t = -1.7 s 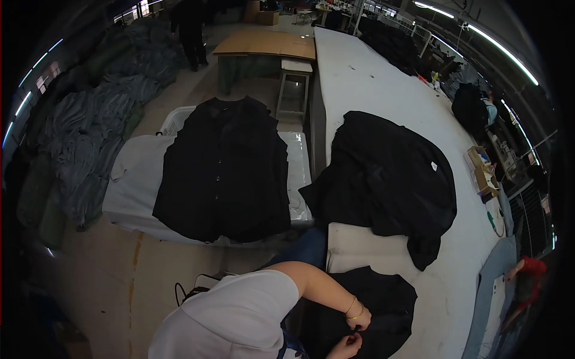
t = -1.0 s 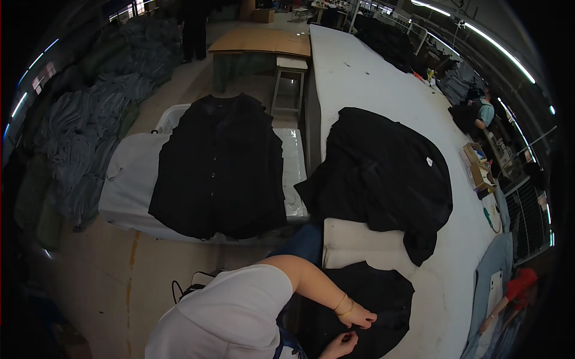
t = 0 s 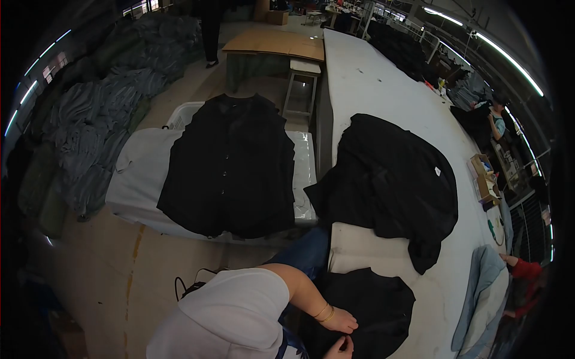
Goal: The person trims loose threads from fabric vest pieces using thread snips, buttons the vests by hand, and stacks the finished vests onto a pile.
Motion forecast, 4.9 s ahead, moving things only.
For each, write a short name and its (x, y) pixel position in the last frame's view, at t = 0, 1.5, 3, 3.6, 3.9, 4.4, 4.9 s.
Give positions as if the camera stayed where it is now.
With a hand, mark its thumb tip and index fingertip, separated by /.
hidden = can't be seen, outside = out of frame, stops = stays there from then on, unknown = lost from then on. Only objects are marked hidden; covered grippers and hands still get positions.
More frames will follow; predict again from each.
black buttoned vest: (358, 319) (356, 319) (358, 325) (373, 336) stops
left hand: (341, 332)/(344, 330) (344, 329)/(347, 331) (365, 284)/(373, 273) (389, 296)/(399, 293) (357, 343)/(363, 340) (360, 341)/(361, 337) (357, 342)/(358, 339)
right hand: (353, 334)/(353, 334) (350, 335)/(347, 336) outside outside (360, 342)/(367, 341) (358, 343)/(361, 344) (357, 344)/(360, 345)

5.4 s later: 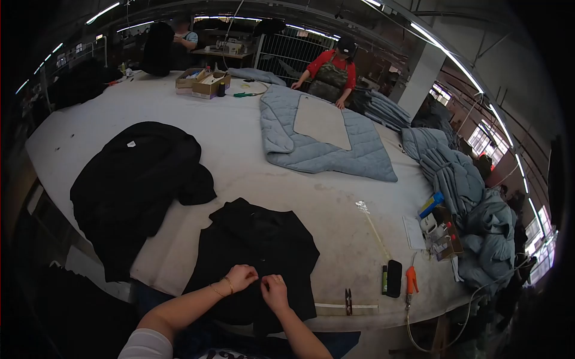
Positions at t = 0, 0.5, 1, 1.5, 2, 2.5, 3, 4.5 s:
left hand: (256, 275)/(255, 272) (258, 279)/(259, 276) (253, 285)/(255, 281) (254, 284)/(256, 281) (256, 283)/(256, 281) (257, 285)/(255, 275) (234, 297)/(233, 288) (250, 300)/(249, 300)
right hand: (263, 282)/(264, 281) (263, 283)/(263, 281) (260, 283)/(264, 281) (265, 281)/(268, 283) (261, 283)/(262, 281) (259, 276)/(263, 281) (261, 308)/(262, 301) (257, 303)/(257, 301)

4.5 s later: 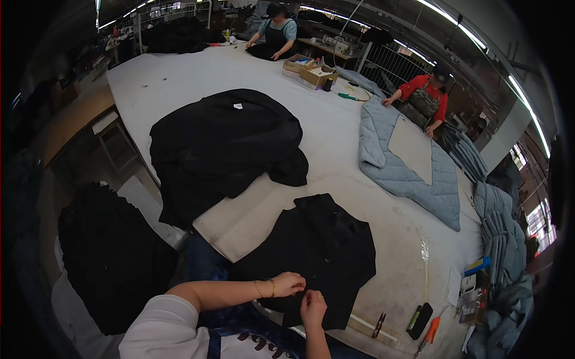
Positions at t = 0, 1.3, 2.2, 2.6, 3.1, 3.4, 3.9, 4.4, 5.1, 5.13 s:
black buttoned vest: (313, 266) (312, 265) (310, 264) (306, 266) (314, 264) (314, 266) (319, 265) (313, 257) (317, 252) (316, 254)
left hand: (301, 291)/(300, 290) (299, 295)/(300, 292) (298, 293)/(300, 290) (298, 295)/(301, 290) (295, 295)/(301, 288) (295, 294)/(300, 286) (294, 229)/(295, 212) (291, 199)/(286, 194) (268, 242)/(272, 228) (269, 244)/(273, 230)
right hand: (306, 295)/(307, 294) (303, 294)/(306, 295) (301, 295)/(305, 294) (301, 295)/(306, 294) (302, 291)/(302, 295) (301, 290)/(301, 294) (364, 292)/(369, 287) (369, 254)/(375, 252) (345, 308)/(356, 296) (346, 310)/(356, 297)

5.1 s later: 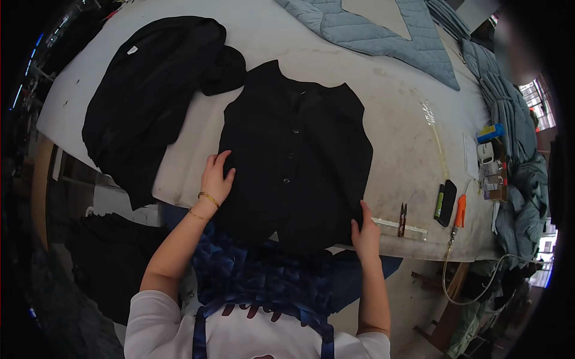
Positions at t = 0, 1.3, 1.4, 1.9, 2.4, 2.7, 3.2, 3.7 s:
left hand: (233, 171)/(230, 153) (272, 223)/(274, 214) (269, 216)/(272, 210) (273, 216)/(275, 211) (273, 221)/(275, 216) (274, 221)/(275, 218) (271, 218)/(272, 217) (271, 217)/(274, 208)
right hand: (357, 217)/(364, 198) (286, 219)/(287, 216) (286, 219)/(287, 217) (284, 220)/(285, 217) (281, 220)/(285, 220) (286, 216)/(290, 218) (282, 218)/(282, 215) (278, 209)/(283, 210)

